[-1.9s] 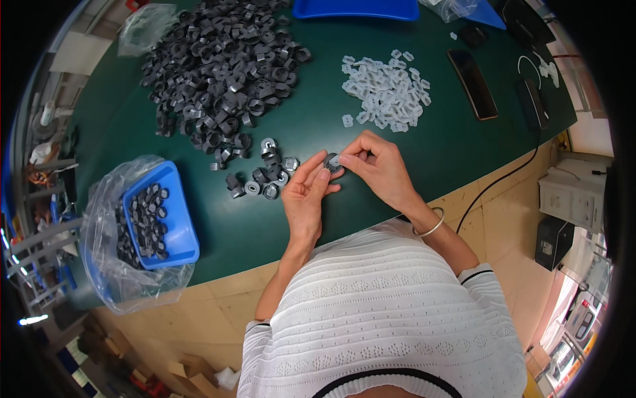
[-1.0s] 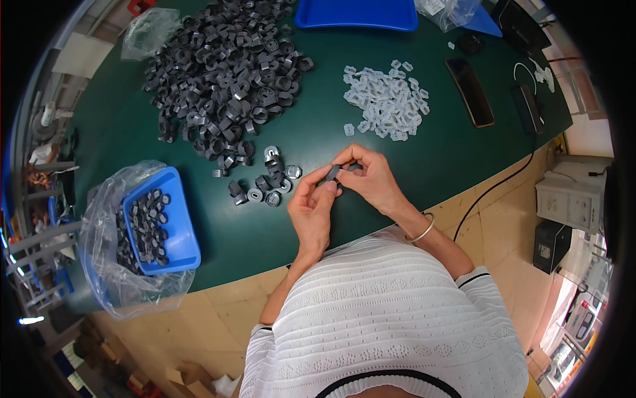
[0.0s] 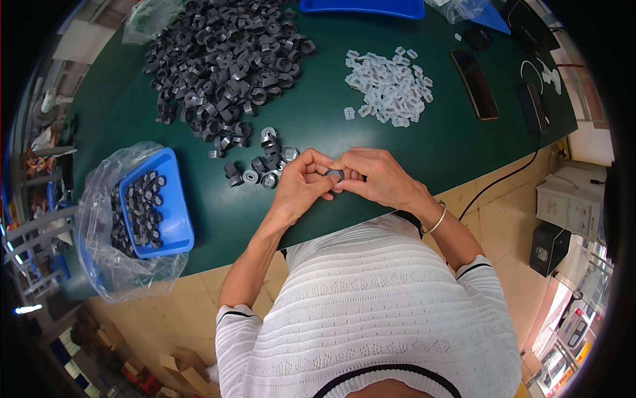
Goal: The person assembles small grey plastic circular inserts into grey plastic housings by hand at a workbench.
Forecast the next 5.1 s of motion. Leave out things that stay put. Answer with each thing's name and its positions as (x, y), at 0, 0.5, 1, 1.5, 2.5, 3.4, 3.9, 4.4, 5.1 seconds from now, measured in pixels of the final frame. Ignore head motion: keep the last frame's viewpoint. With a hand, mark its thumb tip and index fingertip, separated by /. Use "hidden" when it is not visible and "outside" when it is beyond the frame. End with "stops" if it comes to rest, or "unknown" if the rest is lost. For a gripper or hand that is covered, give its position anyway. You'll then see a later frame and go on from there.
dark grey plastic housing: (335, 175) (336, 173) (337, 170) (286, 205) hidden hidden hidden hidden hidden
dark grey plastic housing: (290, 154) (290, 154) (290, 154) (290, 154) (320, 162) (330, 158) (330, 155) (327, 155) (338, 178)
light grey plastic insert: (349, 113) (349, 113) (349, 113) (349, 113) (338, 141) (331, 158) hidden hidden hidden
left hand: (336, 176)/(334, 166) (334, 174)/(334, 163) (327, 169)/(332, 177) (289, 189)/(296, 194) (326, 173)/(311, 156) (326, 168)/(322, 148) (331, 166)/(325, 146) (324, 166)/(318, 148) (339, 179)/(335, 171)
right hand: (342, 187)/(342, 172) (342, 183)/(344, 173) (341, 173)/(342, 166) (310, 165)/(304, 147) (346, 143)/(348, 138) (337, 159)/(343, 161) (331, 159)/(332, 151) (330, 162)/(327, 152) (341, 191)/(336, 173)

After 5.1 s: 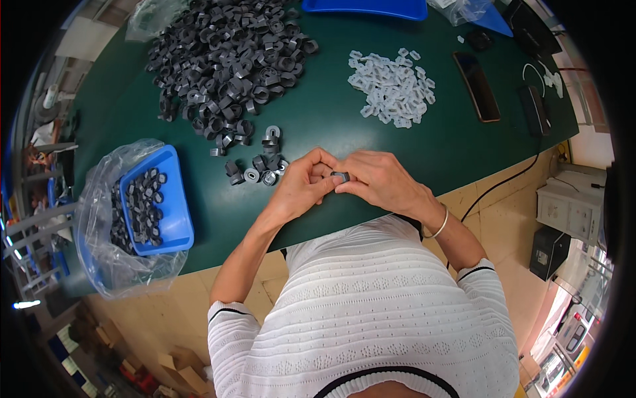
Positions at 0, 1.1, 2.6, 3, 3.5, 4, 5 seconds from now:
dark grey plastic housing: (340, 177) (332, 163) hidden hidden hidden hidden hidden
dark grey plastic housing: (273, 132) (273, 132) (269, 144) (335, 161) (346, 160) (350, 154) (347, 161)
light grey plastic insert: (367, 111) (367, 111) hidden (352, 141) (354, 156) (359, 149) (354, 162)
left hand: (340, 178)/(337, 171) (321, 159)/(329, 170) (270, 149)/(266, 144) (333, 160)/(339, 148) (347, 160)/(349, 150) (343, 161)/(349, 143) (343, 172)/(343, 153)
right hand: (343, 191)/(338, 172) (337, 166)/(338, 161) (309, 158)/(310, 155) (354, 140)/(350, 135) (359, 155)/(357, 152) (370, 157)/(368, 152) (349, 164)/(350, 156)

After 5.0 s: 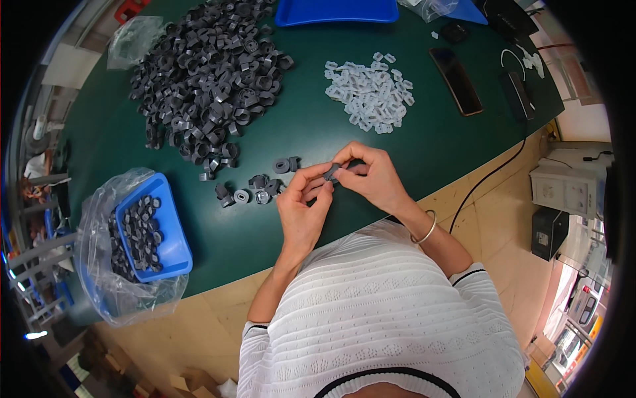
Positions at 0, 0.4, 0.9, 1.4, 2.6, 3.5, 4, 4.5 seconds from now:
dark grey plastic housing: (332, 173) (334, 175) (331, 182) (333, 195) (329, 190) (338, 198) (312, 198) (293, 196)
light grey plastic insert: (338, 174) (337, 179) hidden hidden (329, 189) hidden hidden (292, 195)
left hand: (329, 184)/(327, 165) (332, 186)/(331, 167) (329, 194)/(329, 172) (333, 204)/(333, 183) (328, 197)/(324, 181) (332, 194)/(330, 183) (310, 198)/(313, 187) (292, 196)/(290, 174)
right hand: (334, 176)/(334, 167) (345, 177)/(344, 168) (340, 184)/(346, 176) (342, 195)/(341, 188) (338, 202)/(325, 178) (338, 206)/(333, 193) (396, 62)/(396, 55) (367, 128)/(359, 125)

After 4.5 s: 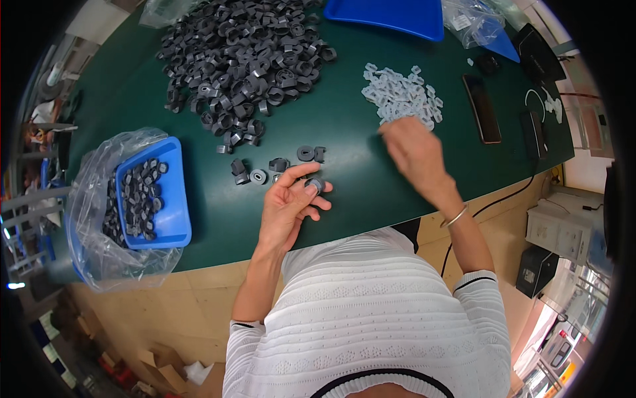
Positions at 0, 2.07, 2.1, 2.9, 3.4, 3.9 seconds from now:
dark grey plastic housing: (319, 154) hidden hidden (344, 159) (348, 155) (349, 155)
light grey plastic insert: hidden (343, 166) (347, 164) (357, 159) (355, 154) (352, 159)
left hand: (313, 187)/(314, 165) (336, 173)/(340, 150) (336, 171)/(339, 150) (339, 163)/(339, 146) (344, 164)/(339, 145) (346, 164)/(341, 146)
right hand: (396, 137)/(390, 131) (348, 171)/(338, 168) (352, 168)/(341, 165) (364, 158)/(363, 161) (360, 156)/(361, 160) (356, 158)/(359, 163)

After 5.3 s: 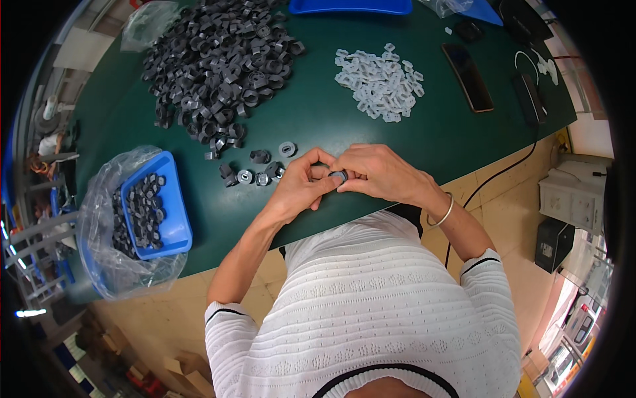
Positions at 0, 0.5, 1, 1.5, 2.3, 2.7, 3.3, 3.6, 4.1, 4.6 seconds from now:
dark grey plastic housing: (338, 178) (335, 172) (340, 165) (270, 183) hidden hidden hidden hidden hidden hidden
dark grey plastic housing: (287, 149) (287, 149) (287, 149) (287, 149) (294, 155) (316, 170) (332, 159) stops
left hand: (339, 179)/(335, 172) (334, 174)/(333, 168) (327, 159)/(334, 172) (257, 156)/(276, 170) (290, 162)/(301, 145) (307, 167)/(319, 155) (325, 167)/(326, 151) (325, 165)/(323, 150) (329, 166)/(324, 154) (330, 170)/(323, 154)
right hand: (343, 191)/(338, 175) (339, 184)/(342, 171) (341, 168)/(340, 159) (420, 80)/(417, 69) (360, 166)/(344, 157) (347, 155)/(345, 148) (338, 158)/(340, 157) (341, 157)/(344, 156) (337, 162)/(342, 159) (335, 159)/(333, 153)

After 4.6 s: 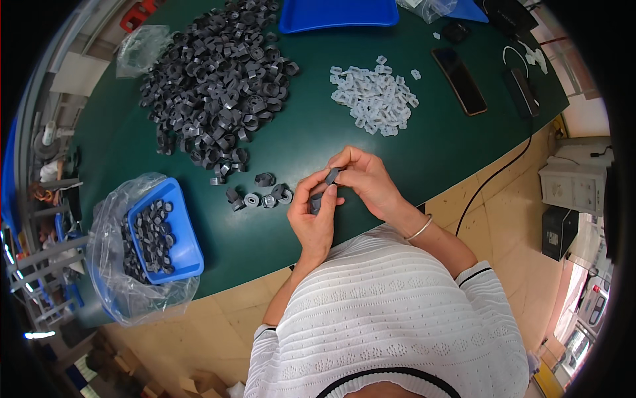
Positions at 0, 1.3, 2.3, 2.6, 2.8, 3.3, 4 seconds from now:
dark grey plastic housing: (332, 176) (342, 196) (335, 183) (161, 235) hidden hidden hidden
light grey plastic insert: (415, 74) (415, 74) (415, 74) (416, 73) (416, 72) (315, 173) (326, 168)
dark grey plastic housing: (265, 179) (265, 179) (265, 179) (265, 179) (265, 179) (272, 178) (308, 187)
left hand: (333, 187)/(325, 172) (341, 193)/(337, 187) (324, 183)/(329, 190) (157, 232)/(159, 233) (154, 234)/(147, 228) (273, 190)/(268, 178) (324, 192)/(309, 190)
right hand: (337, 175)/(335, 170) (346, 204)/(336, 188) (338, 188)/(336, 176) (412, 86)/(409, 79) (423, 75)/(421, 66) (325, 171)/(297, 155) (333, 170)/(326, 160)

